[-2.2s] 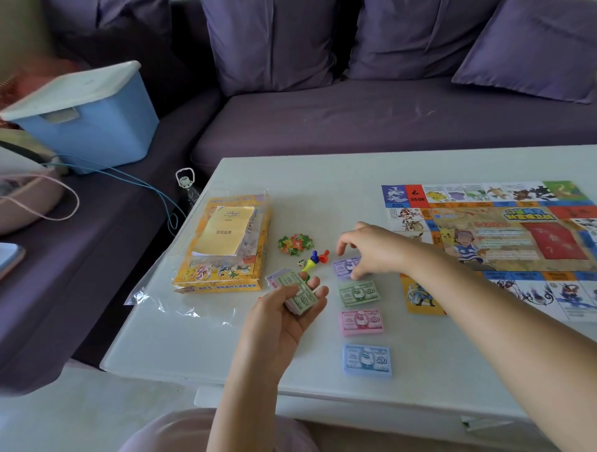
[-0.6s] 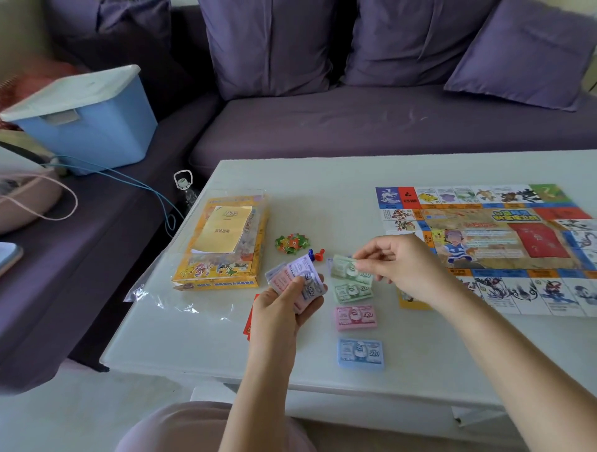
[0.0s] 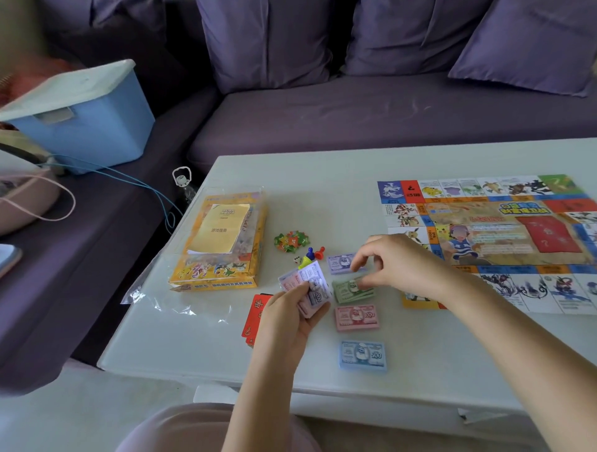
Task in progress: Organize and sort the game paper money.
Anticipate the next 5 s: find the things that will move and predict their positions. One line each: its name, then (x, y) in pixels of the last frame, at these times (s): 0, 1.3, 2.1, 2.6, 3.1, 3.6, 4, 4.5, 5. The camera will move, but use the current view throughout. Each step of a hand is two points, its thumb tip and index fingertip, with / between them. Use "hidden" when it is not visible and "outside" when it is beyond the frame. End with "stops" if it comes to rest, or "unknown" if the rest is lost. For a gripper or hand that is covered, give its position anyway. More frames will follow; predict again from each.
bunch of mixed play money: (304, 287) (303, 277) (301, 275) (298, 276) (299, 276) (321, 281) (335, 288) (345, 292) (335, 298)
purple play banknote: (315, 283) (317, 269) (346, 258) stops
pink play banknotes: hidden hidden (304, 275) (302, 275) (301, 276) (332, 274) (357, 284) (379, 285) (393, 308)
left hand: (309, 285)/(315, 283) (308, 275)/(318, 266) (305, 269)/(313, 265) (301, 269)/(309, 264) (303, 275)/(310, 268) (331, 284)/(337, 273) (346, 293)/(356, 286) (350, 295)/(365, 294) (361, 307)/(356, 316)
right hand: (353, 284)/(348, 272) (327, 276)/(332, 273) (347, 247)/(347, 246) (341, 269)/(334, 245) (340, 270)/(329, 253) (333, 275)/(339, 275) (360, 291)/(364, 290) (379, 288)/(377, 294) (392, 301)/(380, 291)

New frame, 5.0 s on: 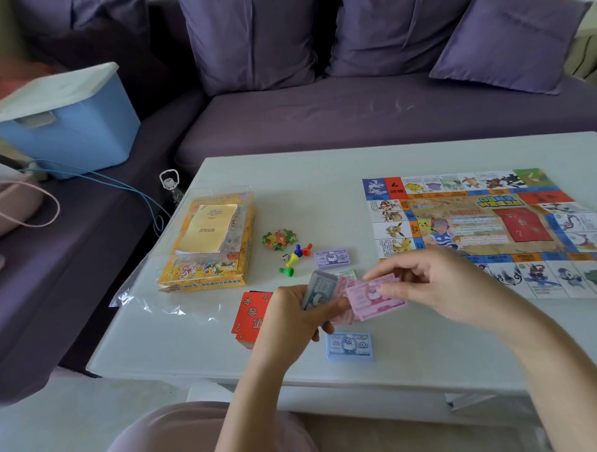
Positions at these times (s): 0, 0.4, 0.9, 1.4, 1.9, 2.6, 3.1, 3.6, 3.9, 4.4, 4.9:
bunch of mixed play money: (321, 291) (327, 297) (368, 294) (397, 309) (315, 282) (303, 294) (301, 292) (339, 305) (326, 281) (302, 319) (311, 328)
pink play banknotes: (375, 297) (360, 316) (414, 310) (428, 320) (376, 304) (348, 312) (344, 312) (347, 316) stops
blue play banknote: (321, 290) (327, 297) (368, 294) (397, 309) (315, 282) (303, 294) (301, 292) (349, 311) (350, 282) (355, 343) (351, 346)
pink play banknotes: hidden hidden hidden hidden hidden hidden hidden hidden (323, 278) (302, 319) (311, 328)
left hand: (346, 299)/(341, 307) (352, 303)/(342, 320) (384, 298)/(379, 312) (410, 313)/(386, 326) (327, 286)/(328, 301) (308, 297)/(320, 307) (307, 293)/(319, 304) (355, 305)/(362, 316) (336, 284)/(349, 283) (297, 317)/(314, 329) (307, 326)/(322, 339)
right hand: (374, 291)/(362, 282) (359, 303)/(354, 304) (423, 317)/(421, 312) (422, 322)/(418, 311) (380, 296)/(392, 294) (349, 323)/(345, 294) (340, 312)/(342, 300) (346, 301)/(342, 300) (348, 286)/(346, 282) (347, 335)/(345, 327) (352, 360)/(355, 335)

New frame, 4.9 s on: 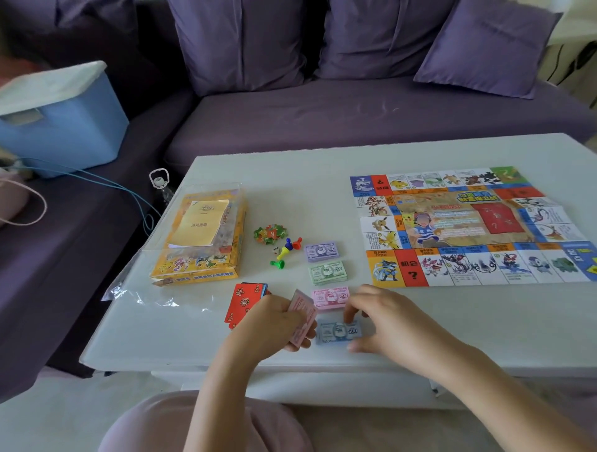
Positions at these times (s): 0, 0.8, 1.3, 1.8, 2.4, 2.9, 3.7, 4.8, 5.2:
bunch of mixed play money: (301, 315) (310, 289) (311, 292) (303, 278) (315, 277) (284, 266) (291, 292) (294, 294) (290, 285)
pink play banknotes: (301, 315) (318, 294) (331, 305) (343, 294) (333, 296) (321, 272) (333, 295) (332, 299) (330, 301)
green play banknote: hidden hidden hidden hidden (318, 276) (290, 270) (294, 301) (298, 306) (294, 297)
left hand: (297, 314)/(312, 325) (325, 292)/(325, 299) (306, 285)/(320, 291) (309, 280)/(319, 273) (327, 283)/(332, 277) (310, 267)/(311, 259) (290, 284)/(306, 291) (293, 284)/(312, 291) (292, 272)/(308, 276)
right hand: (340, 344)/(343, 320) (325, 294)/(327, 291) (341, 291)/(343, 297) (362, 278)/(355, 280) (334, 281)/(342, 261) (322, 276)/(324, 275) (336, 280)/(328, 273) (330, 311)/(332, 301) (315, 293)/(328, 287)

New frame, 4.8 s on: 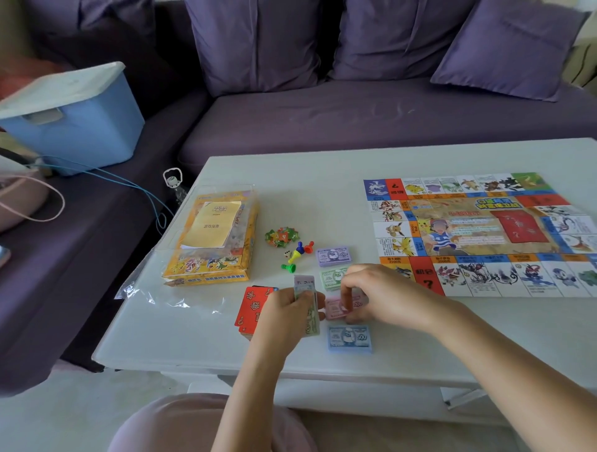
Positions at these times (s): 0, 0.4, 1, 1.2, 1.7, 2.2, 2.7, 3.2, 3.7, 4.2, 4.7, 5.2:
bunch of mixed play money: (306, 300) (302, 290) (319, 291) (302, 285) (289, 276) (293, 268) (295, 266) (288, 270) (278, 271) stops
green play banknote: (309, 312) (305, 303) (346, 273) (352, 266) (339, 278) stops
purple play banknote: hidden hidden (323, 294) (307, 285) (293, 274) (321, 275) (336, 268) (364, 239) (334, 252) (330, 254) stops
green play banknote: hidden hidden hidden hidden hidden (291, 268) (303, 268) (299, 272) (286, 270) (281, 269) (283, 271) (286, 271)
left hand: (304, 290)/(324, 298) (304, 277)/(320, 282) (311, 281)/(325, 285) (293, 273)/(306, 278) (281, 266)/(296, 268) (313, 272)/(314, 266) (304, 265)/(313, 261) (290, 266)/(293, 260) (278, 266)/(284, 258) (274, 267)/(278, 256) (276, 268)/(281, 258) (280, 267)/(286, 259)
right hand: (341, 318)/(344, 308) (327, 300)/(341, 294) (347, 260)/(344, 260) (345, 253)/(344, 253) (326, 263)/(331, 255) (324, 271)/(331, 268) (330, 273)/(329, 274) (358, 234)/(343, 230) (324, 242)/(324, 235) (323, 262)/(314, 238) (327, 262)/(321, 245) (337, 289)/(333, 273)

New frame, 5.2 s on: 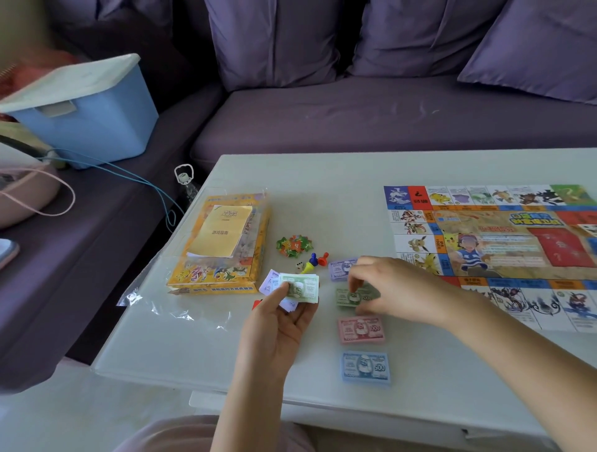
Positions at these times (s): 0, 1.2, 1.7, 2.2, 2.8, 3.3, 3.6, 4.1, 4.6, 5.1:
bunch of mixed play money: (290, 289) (296, 289) (303, 283) (320, 281) (300, 289) (308, 291) (309, 293) (302, 289) stops
green play banknote: (298, 287) (307, 290) (320, 286) (358, 299) (364, 289) (354, 294) (355, 296) stops
blue play banknote: hidden hidden hidden (333, 281) (309, 288) (316, 291) (317, 294) (310, 292) (345, 298) (367, 365)
purple play banknote: hidden hidden hidden hidden hidden hidden hidden hidden (322, 278) (319, 293)
left hand: (292, 283)/(298, 274) (297, 284)/(305, 278) (306, 278)/(313, 273) (335, 289)/(342, 288) (303, 290)/(309, 288) (310, 294)/(316, 288) (310, 297)/(317, 292) (304, 289)/(307, 283) (323, 286)/(326, 289) (307, 288)/(312, 284)
right hand: (353, 310)/(349, 291) (354, 275)/(344, 252) (340, 265)/(343, 262) (363, 293)/(354, 295) (364, 278)/(355, 277) (352, 297)/(344, 278) (354, 306)/(352, 279) (348, 281)/(356, 279) (355, 302)/(352, 303) (371, 366)/(395, 372)

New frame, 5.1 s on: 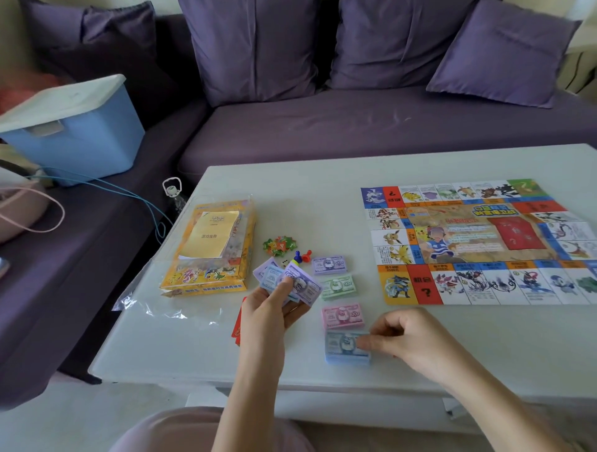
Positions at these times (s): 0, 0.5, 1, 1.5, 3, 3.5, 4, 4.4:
bunch of mixed play money: (285, 281) (293, 284) (294, 283) (297, 278) (276, 276) stops
purple play banknote: (301, 283) (307, 288) (333, 289) (338, 258) (328, 266) stops
left hand: (291, 279)/(295, 275) (299, 282)/(299, 279) (321, 286)/(322, 281) (311, 276)/(318, 272) (284, 274)/(290, 268) stops
right hand: (350, 344)/(372, 348) (350, 346)/(367, 336) (335, 299)/(334, 302) (347, 255)/(340, 254) (315, 268)/(312, 254) (316, 262)/(314, 256) (317, 273)/(310, 251) (317, 270)/(310, 252)

